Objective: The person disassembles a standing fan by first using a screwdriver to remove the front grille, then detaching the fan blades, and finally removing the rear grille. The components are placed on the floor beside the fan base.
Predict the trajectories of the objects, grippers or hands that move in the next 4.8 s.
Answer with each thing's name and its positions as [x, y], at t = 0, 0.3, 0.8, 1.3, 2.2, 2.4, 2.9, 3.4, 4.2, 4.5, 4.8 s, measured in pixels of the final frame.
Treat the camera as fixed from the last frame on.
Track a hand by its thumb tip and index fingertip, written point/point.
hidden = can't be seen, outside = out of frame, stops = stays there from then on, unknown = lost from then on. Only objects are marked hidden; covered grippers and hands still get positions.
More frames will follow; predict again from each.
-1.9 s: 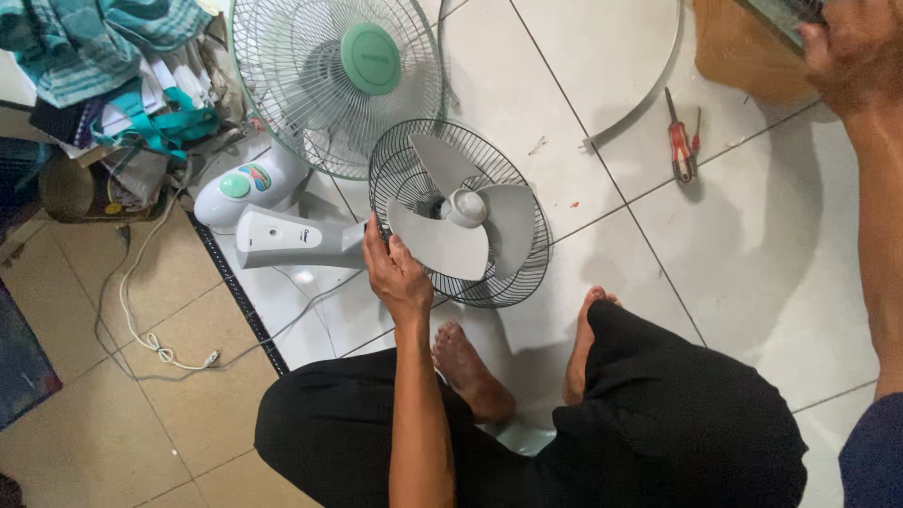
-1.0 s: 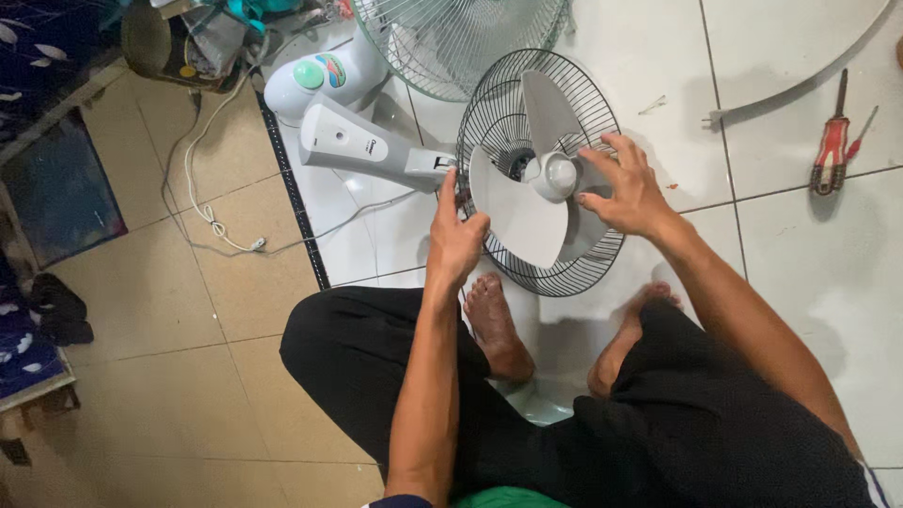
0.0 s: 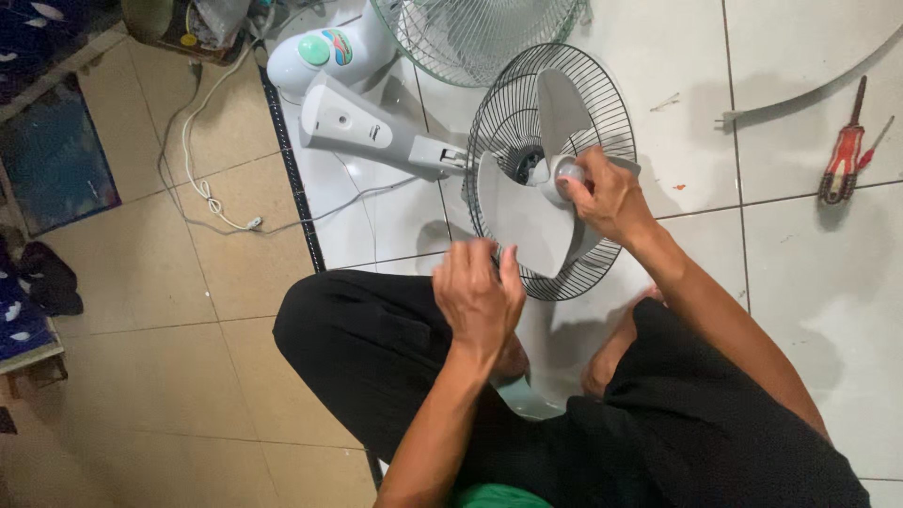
gray fan body with motor: [388, 137] [395, 115] [397, 106] [394, 110] [389, 106] [386, 105] stops
left hand: [511, 251]/[484, 237] [530, 262]/[500, 244] [519, 253]/[499, 261] [517, 240]/[506, 251] [509, 242]/[499, 252] [508, 243]/[499, 253] [506, 240]/[498, 253] [508, 246]/[498, 259] stops
right hand: [565, 178]/[582, 166] [566, 169]/[583, 162] [561, 174]/[580, 167] [561, 190]/[565, 163] [557, 193]/[570, 164] [551, 182]/[566, 167] [549, 182]/[563, 164] [577, 176]/[583, 178] [573, 190]/[577, 177] [572, 193]/[569, 175] [573, 189]/[578, 175]

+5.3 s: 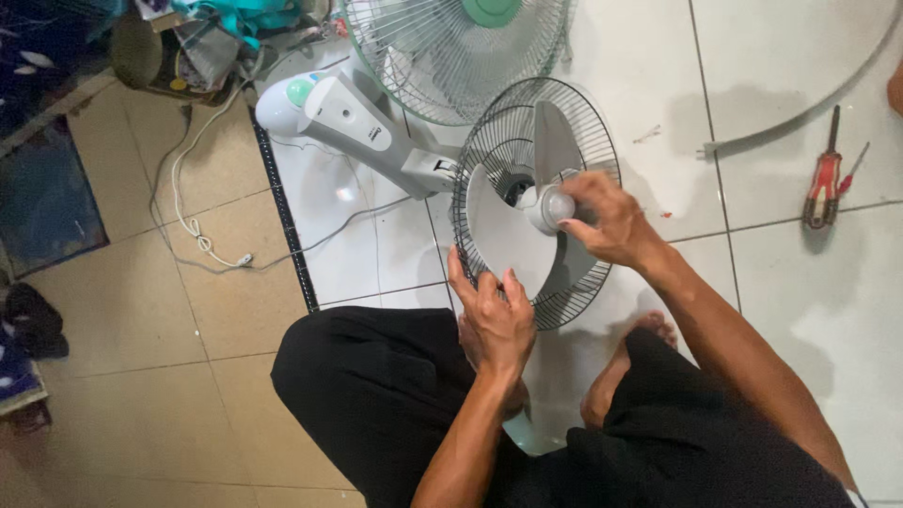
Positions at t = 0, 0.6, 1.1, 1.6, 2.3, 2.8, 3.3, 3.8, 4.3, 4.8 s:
gray three-blade fan propeller: [543, 207] [540, 209] [544, 208] [542, 207] [554, 208] [557, 205] [554, 203] [554, 211] [677, 167] [694, 155]
round white blade cap: [559, 207] [560, 209] [561, 207] [559, 206] [681, 150] [751, 116] [804, 115] stops
black wire rear grille: [531, 199] [527, 200] [530, 199] [530, 200] [531, 204] [532, 201] [530, 195] [537, 202] [531, 214] [525, 231]
white lobed grille lock nut: hidden hidden hidden hidden hidden hidden hidden hidden [528, 218] [519, 235]
left hand: [509, 276]/[498, 287] [510, 275]/[498, 288] [510, 276]/[498, 287] [511, 275]/[499, 285] [509, 277]/[498, 287] [507, 276]/[498, 285] [509, 274]/[497, 276] [478, 274]/[449, 238] [469, 279]/[443, 234] [444, 296]/[423, 262]
right hand: [568, 217]/[572, 188] [552, 214]/[568, 200] [565, 218]/[572, 200] [560, 215]/[558, 188] [687, 154]/[686, 113] [727, 132]/[754, 109] [564, 249]/[557, 184] [536, 237]/[561, 185] [664, 191]/[685, 134] [666, 172]/[704, 123]

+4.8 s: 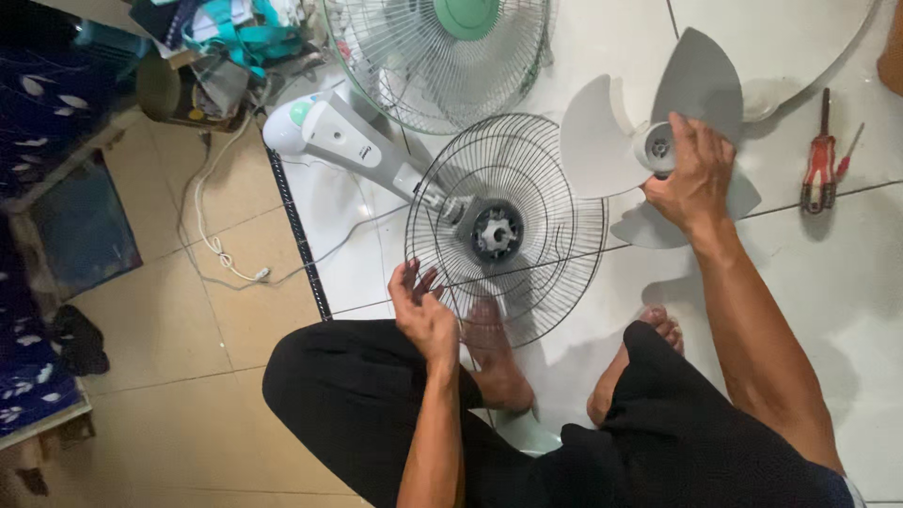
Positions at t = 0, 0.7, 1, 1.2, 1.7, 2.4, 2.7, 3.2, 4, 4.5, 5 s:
black wire rear grille: [501, 230] [492, 216] [490, 217] [479, 214] [480, 213] [487, 211] [486, 214] stops
white lobed grille lock nut: [495, 234] [488, 219] [486, 220] [476, 217] [476, 217] [479, 218] [480, 220] [474, 218] [484, 224] [482, 220] [473, 224]
gray fan body with motor: [375, 164] [366, 176] [367, 174] [353, 172] [346, 167] [349, 166] [350, 167] stops
left hand: [427, 295]/[404, 263] [431, 270]/[401, 242] [432, 256]/[387, 243] [403, 228]/[393, 221] [416, 209]/[419, 209] [445, 200]/[433, 203] [445, 202]/[440, 203] [442, 203]/[436, 208] [444, 203]/[430, 208] [443, 205]/[439, 207] [444, 204]/[440, 208]
right hand: [641, 166]/[673, 116] [637, 171]/[658, 116] [652, 176]/[658, 121] [646, 179]/[653, 130] [630, 179]/[620, 132] [474, 232]/[484, 208] [474, 235]/[481, 206] [487, 227]/[466, 229] [491, 243]/[492, 207] [477, 235]/[496, 213] [484, 235]/[467, 236]

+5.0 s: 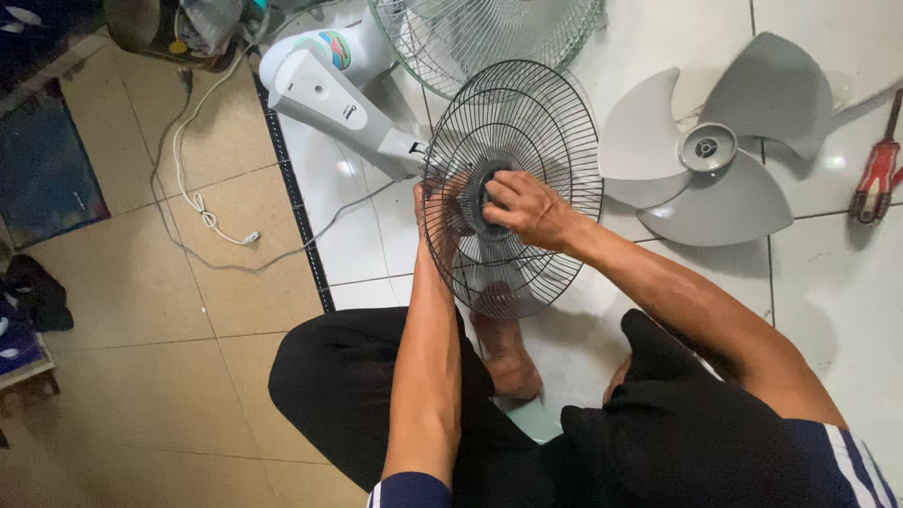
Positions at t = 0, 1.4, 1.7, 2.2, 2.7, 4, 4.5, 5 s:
black wire rear grille: [505, 192] [505, 196] [505, 197] [506, 191] [506, 194] [507, 188] [506, 190] [501, 174]
white lobed grille lock nut: [495, 196] [505, 197] [506, 199] [505, 193] [505, 195] [505, 189] [507, 191] [503, 178]
gray fan body with motor: [360, 126] [363, 117] [364, 117] [362, 115] [363, 120] [361, 118] [364, 124] [362, 102]
left hand: [465, 172]/[460, 176] [464, 174]/[459, 175] [463, 176]/[456, 175] [461, 175]/[449, 174] [460, 177]/[449, 172] [455, 176]/[440, 175] [448, 168]/[444, 173] [397, 115]/[390, 142]
right hand: [505, 210]/[488, 209] [509, 218]/[515, 181] [509, 216]/[517, 179] [500, 214]/[512, 174] [498, 209]/[514, 185] [506, 209]/[515, 170] [560, 208]/[515, 206] [505, 190]/[524, 145]

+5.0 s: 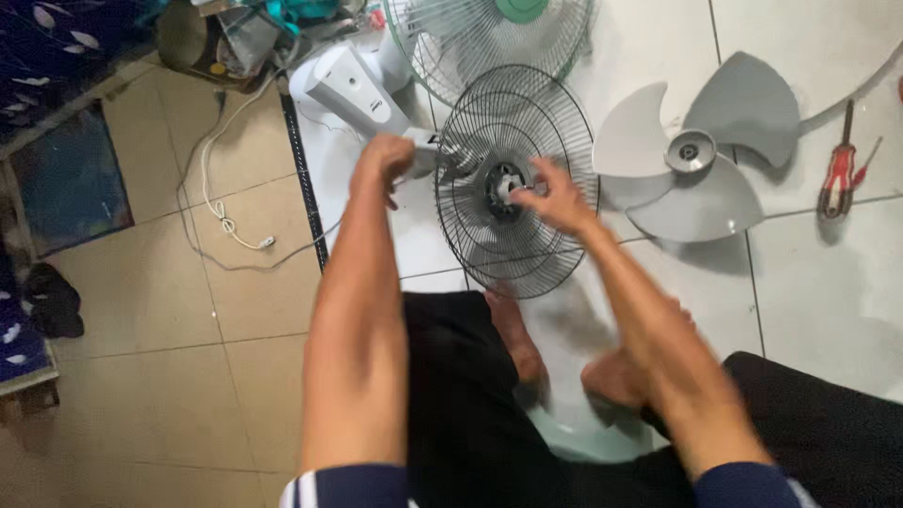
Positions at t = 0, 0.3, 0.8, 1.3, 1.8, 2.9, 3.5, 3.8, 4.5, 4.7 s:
gray three-blade fan propeller: [690, 152] [690, 152] [690, 152] [690, 152] [690, 152] [690, 152] [690, 152] [690, 152] [726, 148] [734, 140]
black wire rear grille: [511, 185] [501, 175] [503, 174] [504, 181] [527, 183] [523, 172] stops
white lobed grille lock nut: [512, 189] [499, 181] [498, 181] [499, 187] [522, 190] [522, 177] [550, 168] [646, 181] hidden hidden
gray fan body with motor: [387, 120] [377, 109] [376, 112] [380, 119] [379, 178] [376, 195] [368, 198] [365, 196] [365, 188] [367, 188]
left hand: [418, 131]/[408, 158] [435, 123]/[432, 106] [436, 136]/[434, 106] [429, 149]/[427, 117] [438, 161]/[439, 135] [432, 154]/[429, 128] [430, 156]/[427, 132] [430, 154]/[423, 126] [429, 150]/[432, 106] [432, 153]/[431, 89]
right hand: [514, 198]/[531, 160] [497, 199]/[495, 173] [499, 195]/[497, 166] [492, 193]/[501, 171] [537, 193]/[513, 177] [518, 194]/[522, 164] [550, 168]/[540, 159] [634, 186]/[657, 170] [715, 199]/[719, 211] [732, 186]/[739, 193]

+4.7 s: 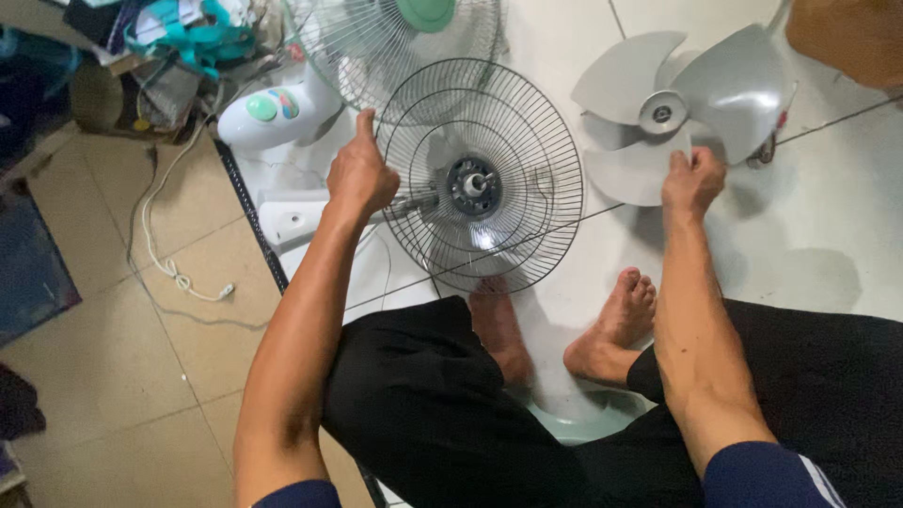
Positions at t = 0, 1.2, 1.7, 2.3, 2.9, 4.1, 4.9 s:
gray three-blade fan propeller: [663, 114] [716, 142] [749, 144] [786, 95] [755, 40] [717, 113] [873, 74]
black wire rear grille: [476, 181] [480, 136] [495, 108] [579, 13] outside stops
white lobed grille lock nut: hidden hidden hidden [541, 182] [541, 182] [541, 182] [646, 129]
gray fan body with motor: [322, 220] [331, 184] [324, 174] [372, 201] [372, 201] [384, 241] [393, 221]
left hand: [378, 175]/[364, 111] [387, 146]/[371, 103] [420, 57]/[421, 31] [477, 21]/outside [556, 48]/[528, 35] [499, 204]/[481, 185] [653, 142]/[645, 107]
right hand: [675, 153]/[682, 159] [708, 164]/[710, 172] [712, 179]/[709, 188] [716, 172]/[711, 176] [711, 163]/[708, 169] [689, 176]/[686, 190] [773, 187]/[770, 179]

